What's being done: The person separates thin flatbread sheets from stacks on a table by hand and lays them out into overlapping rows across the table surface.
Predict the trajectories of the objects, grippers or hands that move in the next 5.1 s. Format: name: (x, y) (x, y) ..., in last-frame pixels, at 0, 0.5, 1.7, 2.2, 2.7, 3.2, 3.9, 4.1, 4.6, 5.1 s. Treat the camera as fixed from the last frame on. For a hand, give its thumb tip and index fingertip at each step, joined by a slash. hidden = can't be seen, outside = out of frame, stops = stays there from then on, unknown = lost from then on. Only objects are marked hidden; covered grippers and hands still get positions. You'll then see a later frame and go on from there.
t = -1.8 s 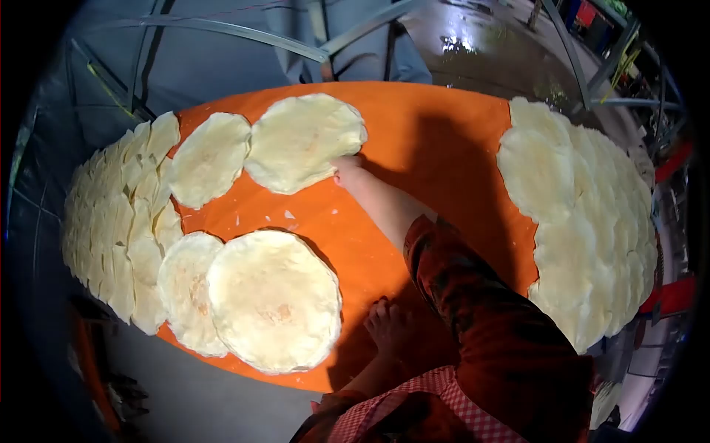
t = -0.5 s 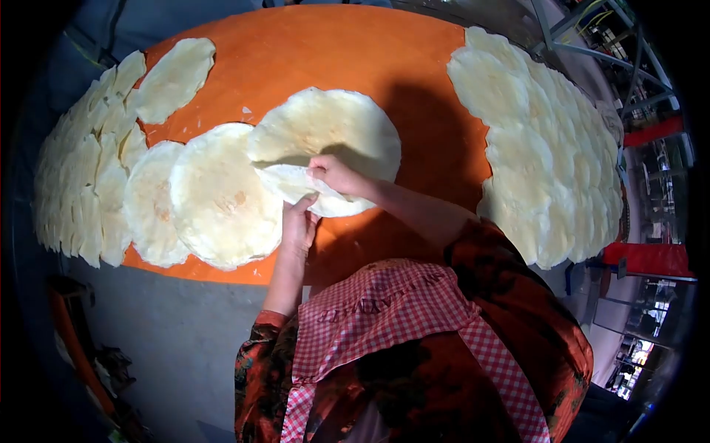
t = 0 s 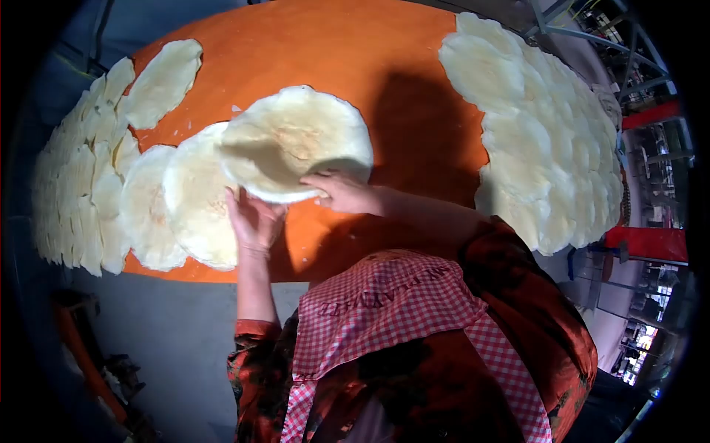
round pale flatbread sheet: (297, 142) (295, 146) (334, 167) (339, 165) (390, 137) (424, 9) (425, 21) stops
round pale flatbread sheet: hidden hidden hidden hidden (291, 191) (288, 194) (296, 180) (296, 178) (298, 177) (300, 165)
left hand: (232, 186)/(252, 169) (275, 203)/(264, 189) (295, 209)/(303, 200) (311, 211)/(308, 199) (242, 219)/(242, 211) (255, 245)/(259, 234) (261, 230)/(262, 214) (256, 234)/(263, 218) (267, 238)/(265, 225) (268, 238)/(254, 225)
right hand: (320, 202)/(306, 179) (303, 217)/(289, 187) (325, 202)/(334, 201) (320, 205)/(321, 202) (435, 111)/(433, 109) (489, 18)/(487, 17) (280, 249)/(274, 219) (283, 236)/(278, 228) (283, 226)/(282, 224) (296, 188)/(293, 189)

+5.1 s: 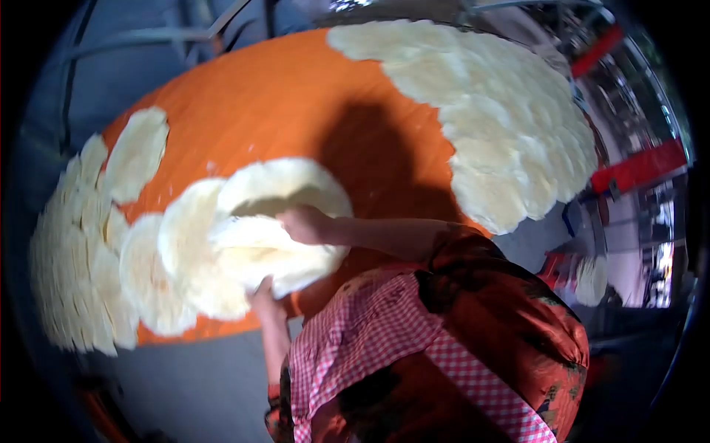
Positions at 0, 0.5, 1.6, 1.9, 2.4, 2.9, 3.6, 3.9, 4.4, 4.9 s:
round pale flatbread sheet: (283, 205) (335, 171) (371, 87) stops
round pale flatbread sheet: (277, 264) (268, 265) (277, 229) (406, 124) (418, 138) stops
round pale flatbread sheet: (197, 246) (197, 246) (197, 246) (197, 246) (197, 246) (204, 238) (250, 253) (254, 246) (289, 232) (291, 191)
left hand: (271, 277)/(255, 269) (232, 313)/(231, 303) (217, 299)/(221, 274) (247, 302)/(246, 291) (276, 316)/(275, 307) (228, 356)/(226, 342) (217, 303)/(229, 279) (205, 315)/(226, 285) (259, 276)/(255, 261) (245, 261)/(266, 246)
right hand: (284, 223)/(282, 225) (368, 131)/(369, 132) (290, 210)/(279, 207) (467, 110)/(462, 101) (298, 224)/(298, 222) (187, 200)/(179, 194) (297, 302)/(275, 287) (310, 283)/(298, 279) (321, 242)/(314, 236) (223, 165)/(217, 166)

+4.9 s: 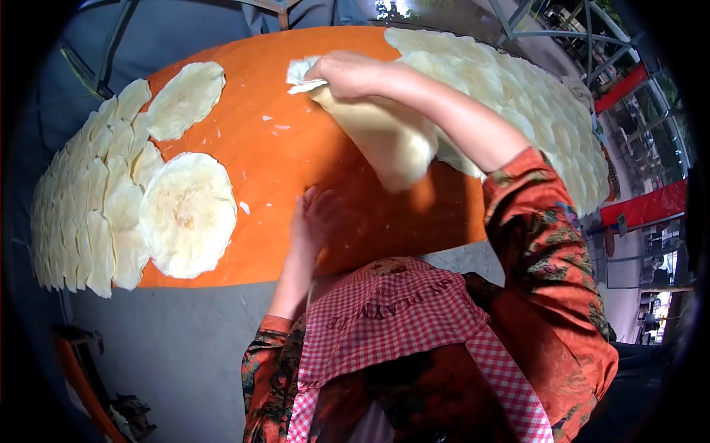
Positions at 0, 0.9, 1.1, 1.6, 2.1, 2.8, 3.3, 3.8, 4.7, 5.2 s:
round pale flatbread sheet: (372, 127) (310, 179) (311, 181) (312, 180) (372, 130) (462, 160) (463, 176) stops
round pale flatbread sheet: hidden hidden hidden hidden (272, 219) (272, 217) (279, 209) (273, 212) (277, 175) (339, 180)
round pale flatbread sheet: hidden hidden hidden hidden hidden hidden hidden hidden (224, 231) (201, 233)
left hand: (298, 196)/(319, 188) (260, 222)/(285, 202) (265, 219)/(289, 203) (292, 226)/(293, 212) (232, 253)/(234, 247) (233, 261)/(242, 247) (243, 242)/(246, 233) (237, 253)/(240, 243) (198, 249)/(202, 242) (161, 248)/(157, 232)
right hand: (327, 86)/(318, 88) (307, 232)/(303, 218) (305, 222)/(306, 218) (310, 213)/(307, 212) (416, 112)/(409, 114) (515, 148)/(513, 144) (280, 240)/(276, 225) (244, 255)/(245, 240) (302, 164)/(302, 164) (356, 130)/(351, 125)

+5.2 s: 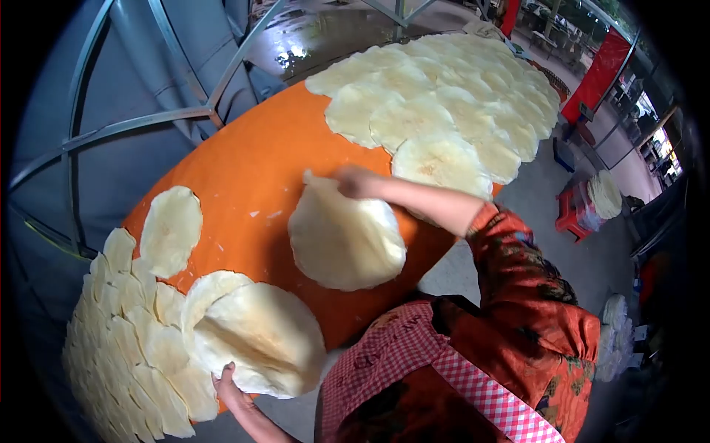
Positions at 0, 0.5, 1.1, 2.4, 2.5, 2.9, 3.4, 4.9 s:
round pale flatbread sheet: (345, 234) (285, 78) (298, 101) stops
round pale flatbread sheet: (259, 338) (249, 319) (236, 248) (250, 278) (250, 237) (283, 213) (249, 129) (245, 141)
round pale flatbread sheet: hidden hidden hidden hidden (264, 298) (271, 318) (267, 311) (307, 137)
round pale flatbread sheet: (207, 297) (207, 297) (207, 297) (207, 297) (207, 297) (207, 297) (207, 297) (219, 322)
left hand: (232, 367)/(218, 356) (221, 317)/(207, 305) (225, 299)/(221, 294) (254, 323)/(251, 317) (247, 336)/(244, 330) (243, 357)/(239, 352) (257, 351)/(251, 350) (314, 299)/(309, 296)
right hand: (340, 187)/(333, 185) (322, 64)/(322, 66) (322, 160)/(321, 160) (247, 255)/(245, 254) (254, 212)/(251, 215) (268, 166)/(265, 166) (277, 131)/(281, 129) (246, 297)/(251, 293)

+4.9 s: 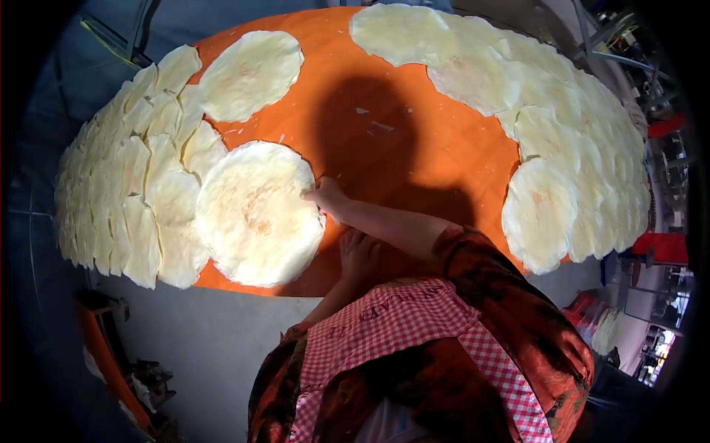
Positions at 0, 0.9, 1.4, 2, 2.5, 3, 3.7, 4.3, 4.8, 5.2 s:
round pale flatbread sheet: (260, 214) (268, 257) (287, 257) (316, 213) (297, 196) (276, 215) (382, 73) (277, 211) (274, 213) (298, 212)
left hand: (377, 246)/(374, 239) (244, 238)/(265, 220) (254, 241)/(281, 223) (258, 241)/(264, 224) (271, 251)/(268, 231) (252, 243)/(265, 226) (265, 247)/(266, 235) (267, 258)/(267, 244) (258, 252)/(269, 244) (259, 253)/(271, 247)
right hand: (303, 196)/(310, 193) (353, 265)/(329, 233) (268, 292)/(274, 257) (355, 177)/(357, 179) (280, 234)/(279, 222) (270, 253)/(272, 237) (418, 28)/(417, 34) (273, 246)/(275, 243) (265, 203)/(263, 197) (274, 257)/(276, 246)

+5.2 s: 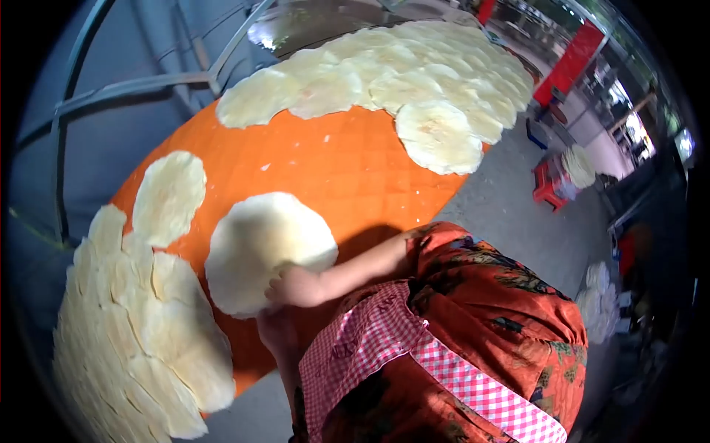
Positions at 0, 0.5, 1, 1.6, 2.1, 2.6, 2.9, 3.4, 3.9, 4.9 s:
round pale flatbread sheet: (271, 253) (329, 95) (355, 114) stops
round pale flatbread sheet: (169, 198) (169, 198) (169, 198) (118, 188) (209, 261) (235, 201) (165, 179) (211, 275) (212, 269) (379, 171)
round pale flatbread sheet: hidden hidden hidden hidden hidden (241, 270) (226, 270) hidden hidden (242, 273)
left hand: (265, 304)/(270, 294) (246, 286)/(243, 281) (256, 280)/(245, 276) (236, 285)/(236, 281) (212, 296)/(222, 279) (236, 307)/(240, 300) (206, 316)/(213, 294) (209, 311)/(218, 292) (218, 303)/(221, 291) (212, 330)/(221, 317)
right hand: (277, 295)/(273, 287) (388, 82)/(388, 80) (226, 174)/(228, 173) (121, 190)/(115, 188) (232, 303)/(218, 277) (246, 162)/(247, 162) (206, 183)/(202, 183) (224, 294)/(228, 288) (233, 308)/(227, 293) (423, 156)/(424, 156)

